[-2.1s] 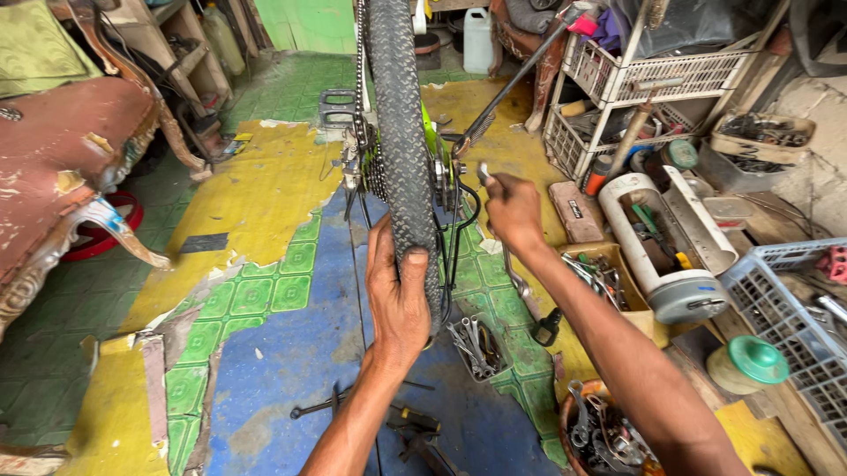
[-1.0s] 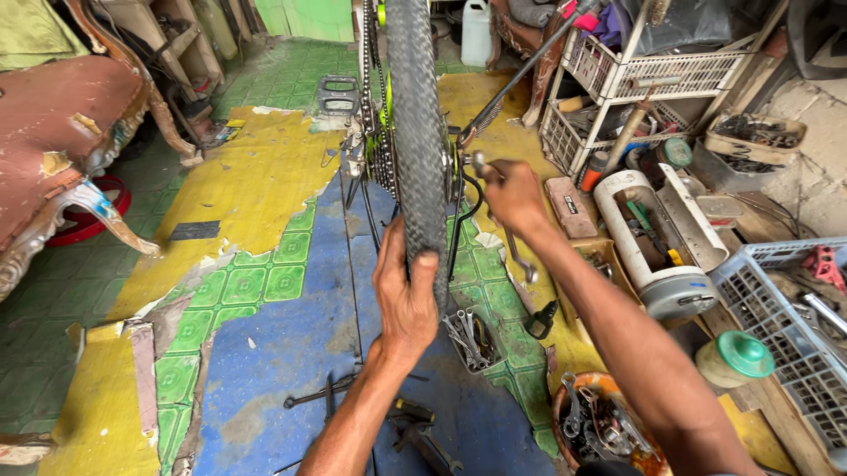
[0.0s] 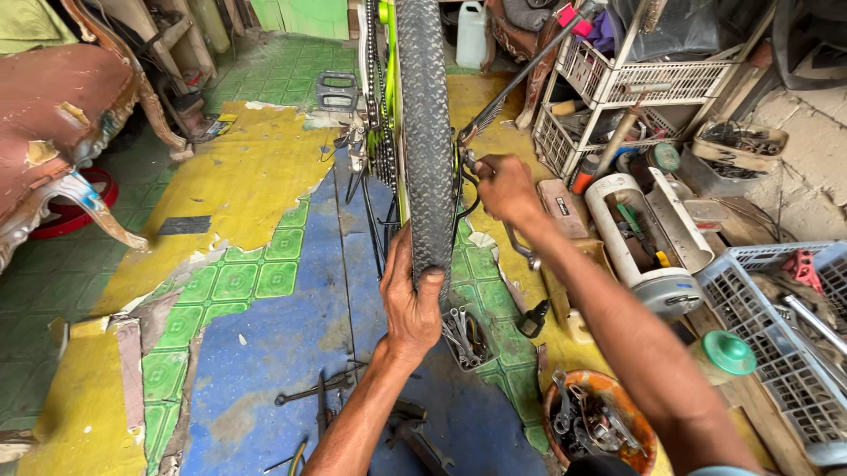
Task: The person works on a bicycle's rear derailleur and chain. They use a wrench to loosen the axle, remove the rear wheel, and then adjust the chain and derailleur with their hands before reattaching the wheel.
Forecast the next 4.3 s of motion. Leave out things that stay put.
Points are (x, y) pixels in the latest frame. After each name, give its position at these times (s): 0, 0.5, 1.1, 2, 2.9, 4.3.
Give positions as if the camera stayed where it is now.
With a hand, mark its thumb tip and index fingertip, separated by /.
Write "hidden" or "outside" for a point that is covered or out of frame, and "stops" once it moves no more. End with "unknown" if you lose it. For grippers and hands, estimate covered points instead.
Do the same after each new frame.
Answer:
silver offset ring wrench: (506, 219) (510, 222) (509, 196) (490, 230) (496, 219) (482, 232)
left hand: (434, 270)/(420, 218) (434, 272)/(420, 220) (435, 268)/(421, 218) (436, 269)/(420, 219) (438, 275)/(421, 219) (423, 223)/(420, 197)
right hand: (481, 170)/(479, 168) (486, 170)/(480, 173) (483, 167)/(488, 179) (478, 168)/(474, 165) (488, 177)/(483, 184) (471, 177)/(472, 173)

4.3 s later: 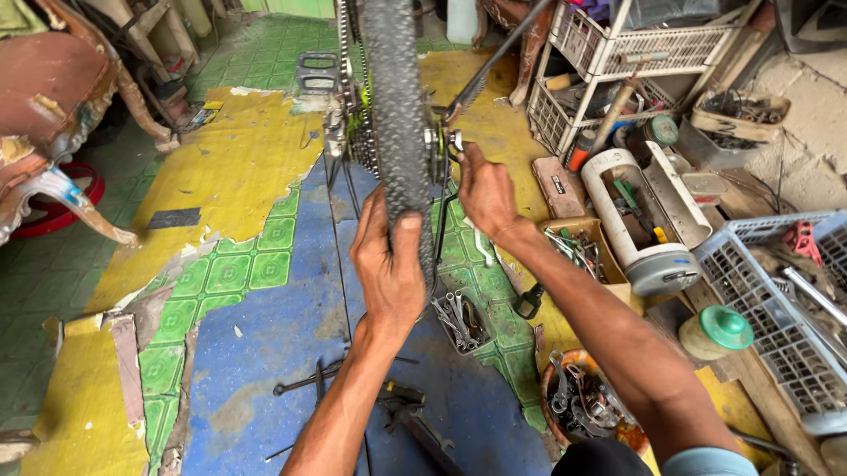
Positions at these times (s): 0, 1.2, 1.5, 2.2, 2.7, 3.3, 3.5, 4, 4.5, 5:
silver offset ring wrench: (475, 214) (498, 204) (476, 210) (479, 209) (493, 194) (447, 243) (432, 259) (423, 269) (429, 266) (428, 262)
bicycle rear wheel: (400, 136) (398, 138) (398, 138) (412, 138) (411, 139) (385, 140) (379, 142) (391, 140) (375, 144) (363, 145)
left hand: (408, 208)/(405, 181) (419, 270)/(396, 214) (417, 268)/(393, 214) (429, 269)/(400, 213) (428, 268)/(401, 211) (383, 210)/(384, 198) (377, 239)/(383, 235) (332, 76)/(360, 122) (360, 246)/(359, 245) (383, 281)/(354, 253)
right hand: (462, 158)/(463, 153) (477, 148)/(475, 149) (461, 156)/(466, 157) (467, 161)/(468, 149) (476, 178)/(482, 174) (427, 223)/(429, 221) (412, 235)/(417, 234) (403, 245)/(408, 232) (403, 241)/(408, 232) (409, 238)/(413, 227)

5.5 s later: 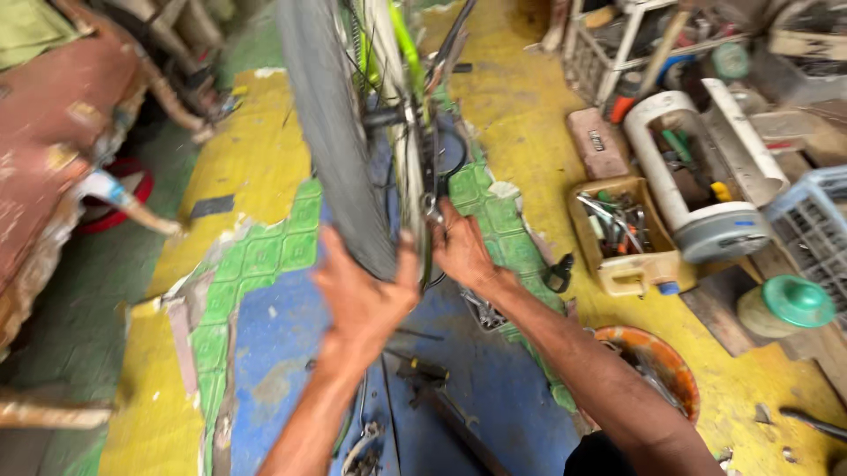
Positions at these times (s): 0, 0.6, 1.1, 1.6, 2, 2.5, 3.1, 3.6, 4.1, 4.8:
silver offset ring wrench: (449, 241) (445, 242) (456, 326) (466, 403) stops
bicycle rear wheel: (364, 122) (359, 128) (357, 76) stops
left hand: (402, 217)/(339, 188) (369, 140)/(315, 131) (365, 257)/(338, 218) (300, 421)/(291, 422) outside outside outside (86, 118)/(89, 135) (214, 51)/(220, 59) (328, 160)/(367, 149)
right hand: (431, 218)/(432, 208) (422, 216)/(424, 208) (476, 360)/(489, 359) (472, 379)/(484, 357) (584, 429)/(581, 397) outside/(628, 437) (358, 360)/(384, 363) (300, 329)/(324, 349) (137, 335)/(162, 370) (228, 351)/(247, 372)

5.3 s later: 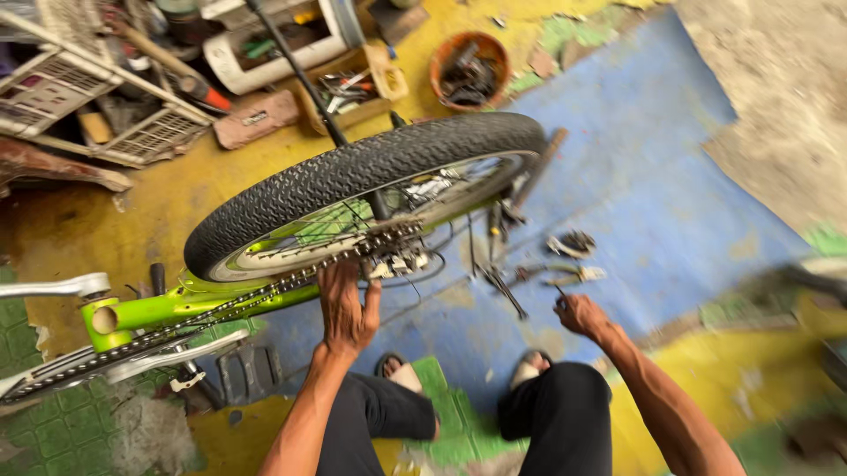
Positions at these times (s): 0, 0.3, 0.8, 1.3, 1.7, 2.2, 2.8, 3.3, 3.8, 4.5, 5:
dark flat combination wrench: (507, 295) (507, 295) (518, 285) (499, 240) (450, 233) (442, 232) (421, 246) (429, 236) (468, 223) (465, 220) (457, 228)
left hand: (376, 280)/(365, 267) (382, 273)/(368, 248) (405, 258)/(378, 245) (416, 256)/(382, 229) (424, 250)/(392, 225) (417, 244)/(394, 225) (412, 239)/(394, 229) (413, 241)/(391, 229) (416, 243)/(391, 225) (413, 236)/(392, 226) (394, 231)/(363, 191)
right hand: (538, 298)/(545, 294) (509, 307)/(524, 291) (521, 293)/(519, 260) (495, 240)/(499, 233) (460, 231)/(453, 229) (453, 238)/(449, 224) (429, 243)/(416, 247) (432, 242)/(431, 257) (486, 224)/(500, 231) (481, 222)/(492, 225) (470, 228)/(479, 241)

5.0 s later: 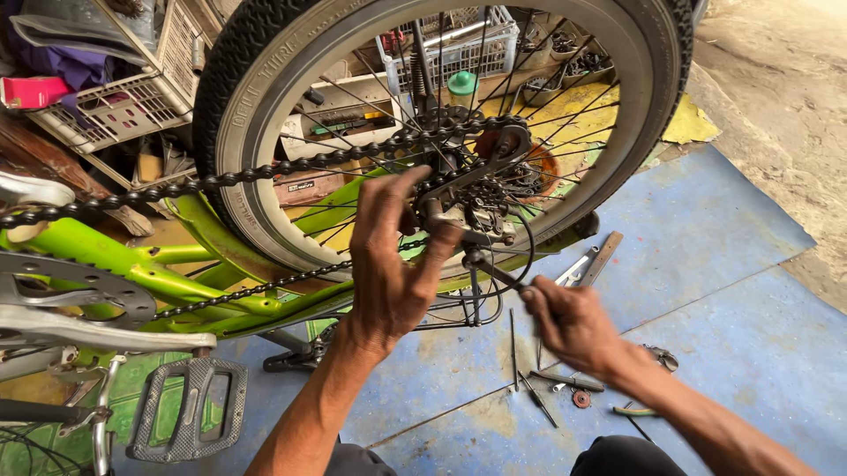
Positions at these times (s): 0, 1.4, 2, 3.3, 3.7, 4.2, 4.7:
dark flat combination wrench: (513, 283) (476, 293) (514, 282) (540, 260) (518, 283) (453, 295) (479, 290)
left hand: (456, 217)/(424, 171) (468, 174)/(432, 175) (463, 169)/(435, 177) (463, 170)/(436, 178) (465, 173)/(437, 180) stops
right hand: (528, 291)/(537, 312) (481, 296)/(476, 324) (511, 289)/(518, 300) (550, 262)/(575, 271) (524, 286)/(533, 305) (458, 303)/(434, 328) (482, 297)/(483, 329)

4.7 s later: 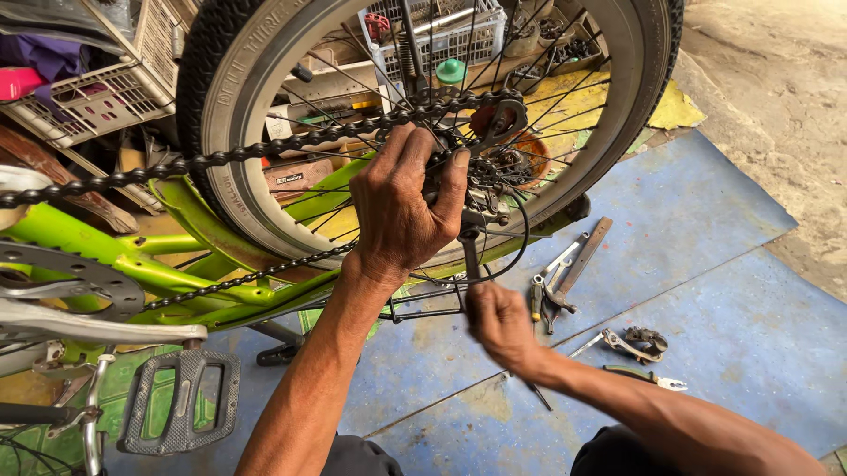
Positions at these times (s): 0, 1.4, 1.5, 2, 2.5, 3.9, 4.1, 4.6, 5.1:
dark flat combination wrench: (472, 275) (466, 274) (481, 275) (575, 285) (519, 404) stops
bicycle rear wheel: (434, 127) (434, 127) (434, 127) (434, 127) (434, 127) (455, 126) stops
left hand: (461, 152)/(434, 163) (465, 152)/(437, 162) (466, 153)/(438, 163) (474, 153)/(440, 159) (392, 234)/(363, 209) (382, 251)/(355, 226) (321, 245)/(269, 228) (281, 200)/(185, 190) (270, 192)/(177, 194)
right hand: (476, 284)/(477, 316) (469, 286)/(457, 313) (487, 283)/(486, 309) (565, 278)/(582, 304) (596, 264)/(595, 242) (607, 144)/(604, 173) (643, 123)/(623, 128) (635, 122)/(614, 127) (637, 125)/(611, 131)

